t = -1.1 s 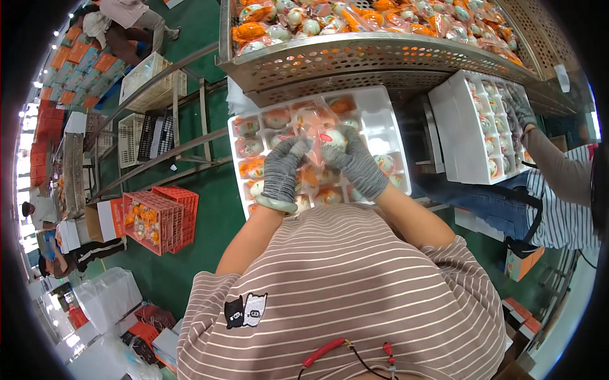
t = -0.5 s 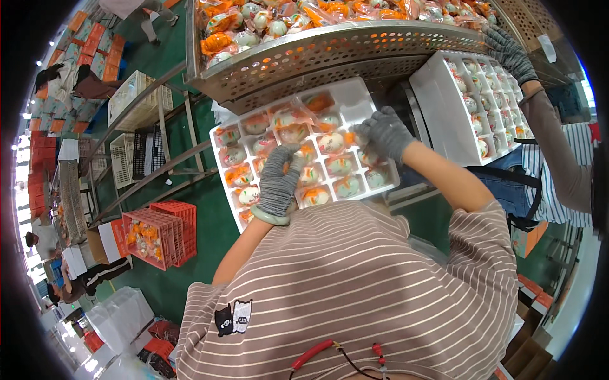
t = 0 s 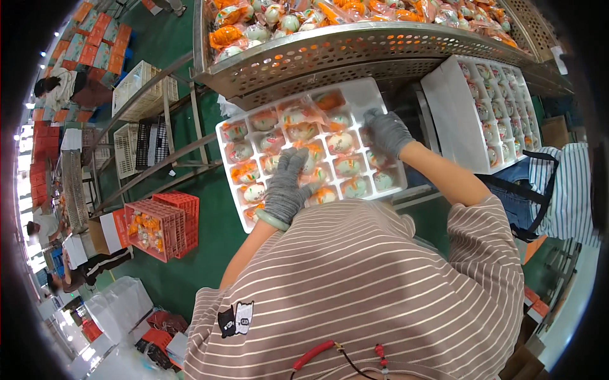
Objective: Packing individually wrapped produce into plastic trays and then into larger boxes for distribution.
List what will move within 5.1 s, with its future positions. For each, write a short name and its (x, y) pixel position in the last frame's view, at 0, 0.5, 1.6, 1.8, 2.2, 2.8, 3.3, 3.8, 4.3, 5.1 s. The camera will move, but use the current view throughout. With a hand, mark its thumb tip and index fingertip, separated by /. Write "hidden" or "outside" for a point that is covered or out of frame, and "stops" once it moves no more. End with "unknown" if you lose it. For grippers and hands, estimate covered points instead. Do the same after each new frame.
plastic-wrapped pale egg: (303, 131) (317, 148) (371, 113) (361, 113) stops
plastic-wrapped pale egg: (295, 115) (295, 115) (295, 115) (293, 110) (304, 107) (334, 157) (347, 118) (356, 94) stops
left hand: (312, 178)/(302, 154) (296, 168)/(300, 157) (359, 133)/(360, 120) (324, 123)/(317, 101) (308, 118)/(298, 97) (326, 161)/(325, 155) (311, 177)/(330, 163) (293, 182)/(300, 170) (259, 177)/(242, 157) (278, 198)/(271, 176)
right hand: (367, 134)/(370, 126) (309, 160)/(317, 135) (373, 121)/(369, 102) (366, 121)/(362, 104) (370, 121)/(364, 110) (342, 133)/(309, 142) (376, 94)/(369, 78) (368, 102)/(358, 90) (359, 104)/(354, 97) (324, 179)/(317, 154)

